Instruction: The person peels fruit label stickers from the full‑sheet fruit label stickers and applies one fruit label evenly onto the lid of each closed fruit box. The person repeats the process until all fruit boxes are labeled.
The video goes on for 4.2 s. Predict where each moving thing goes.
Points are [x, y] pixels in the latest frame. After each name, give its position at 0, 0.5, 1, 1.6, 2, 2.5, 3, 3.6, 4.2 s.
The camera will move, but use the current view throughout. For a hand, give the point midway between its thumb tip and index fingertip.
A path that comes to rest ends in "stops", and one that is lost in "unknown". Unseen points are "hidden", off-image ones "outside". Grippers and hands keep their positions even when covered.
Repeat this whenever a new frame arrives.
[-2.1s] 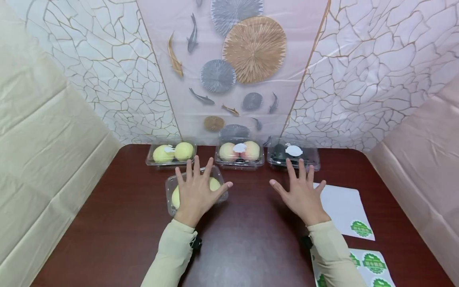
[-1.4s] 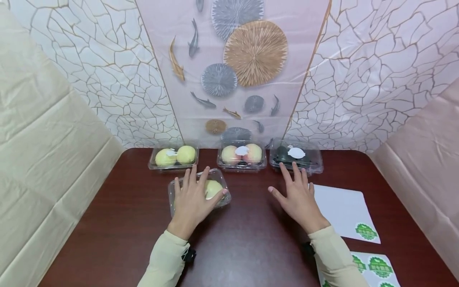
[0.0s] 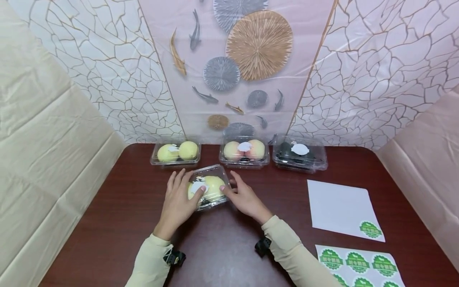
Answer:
clear plastic box of yellow fruit: [203, 189] [204, 191] [208, 192] [218, 195] [232, 198] [244, 201] [249, 201] stops
left hand: [204, 179] [194, 177] [195, 182] [204, 183] [217, 185] [229, 186] [232, 186] stops
right hand: [230, 178] [231, 184] [236, 188] [247, 193] [260, 198] [272, 202] [277, 204] [287, 209] unknown

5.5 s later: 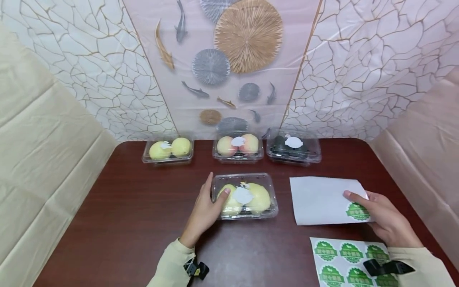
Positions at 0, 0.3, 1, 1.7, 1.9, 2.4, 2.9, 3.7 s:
white sticker backing sheet: [330, 201] [325, 196] [278, 192] [241, 185] [240, 187] [252, 184] [247, 183] [250, 185]
round green fruit label sticker: [359, 211] [341, 210] [280, 213] [257, 196] [260, 197] [264, 188] [252, 196] [254, 200]
left hand: [225, 180] [237, 179] [265, 207] [245, 199] [247, 200] [259, 213] [261, 205] [259, 209]
right hand: [343, 192] [342, 187] [288, 189] [266, 206] [272, 205] [275, 194] [263, 207] [262, 213]

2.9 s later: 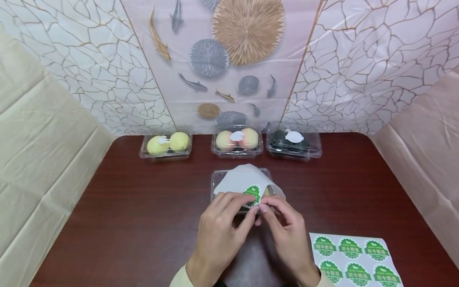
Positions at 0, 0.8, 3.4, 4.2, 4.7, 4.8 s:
white sticker backing sheet: [246, 181] [249, 183] [327, 198] stops
round green fruit label sticker: [251, 195] [253, 199] [237, 193] [252, 200] [252, 211] [252, 215]
left hand: [260, 203] [258, 207] [230, 190] [253, 210] [244, 199] [245, 204]
right hand: [263, 205] [261, 211] [337, 206] [258, 210] [264, 218] [264, 220]

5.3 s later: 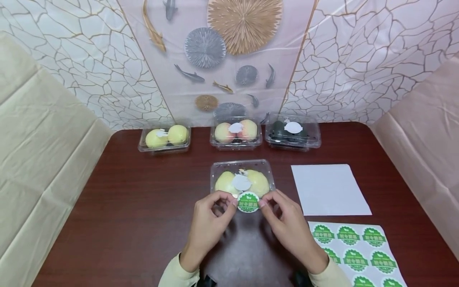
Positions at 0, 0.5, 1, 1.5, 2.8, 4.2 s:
round green fruit label sticker: [248, 203] [243, 181] stops
left hand: [240, 201] [235, 184] [235, 183] [235, 185] [244, 194] [243, 169]
right hand: [263, 203] [259, 179] [259, 179] [258, 182] [253, 193] [267, 173]

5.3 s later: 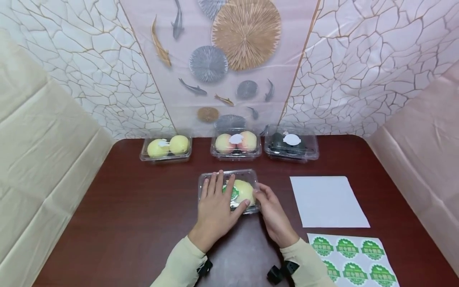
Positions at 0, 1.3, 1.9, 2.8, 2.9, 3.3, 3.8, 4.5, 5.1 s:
clear plastic box of yellow fruit: [229, 192] [154, 192] [145, 190] stops
round green fruit label sticker: [230, 193] [154, 193] [145, 188] stops
left hand: [245, 187] [168, 184] [163, 179] [253, 173] [255, 172] [262, 164] [266, 155] [272, 152] [278, 157]
right hand: [259, 187] [325, 151] [313, 146] [312, 150] [312, 150] [311, 136] [296, 129] [293, 129] [291, 132]

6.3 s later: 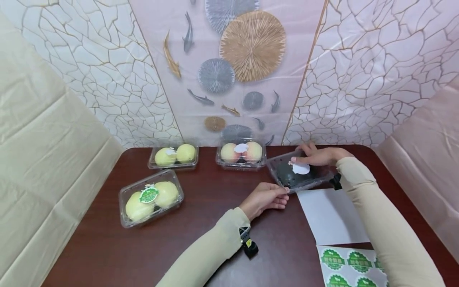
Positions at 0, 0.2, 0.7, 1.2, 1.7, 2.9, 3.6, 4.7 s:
clear plastic box of dark avocados: [299, 170] [299, 173] [288, 183] [270, 188] [261, 192] [253, 195] stops
left hand: [294, 192] [293, 197] [279, 207] [248, 197] [238, 190] [235, 189] [250, 189] [249, 189]
right hand: [297, 155] [298, 155] [296, 162] [291, 171] [286, 179] [275, 189] [282, 190] [371, 242]

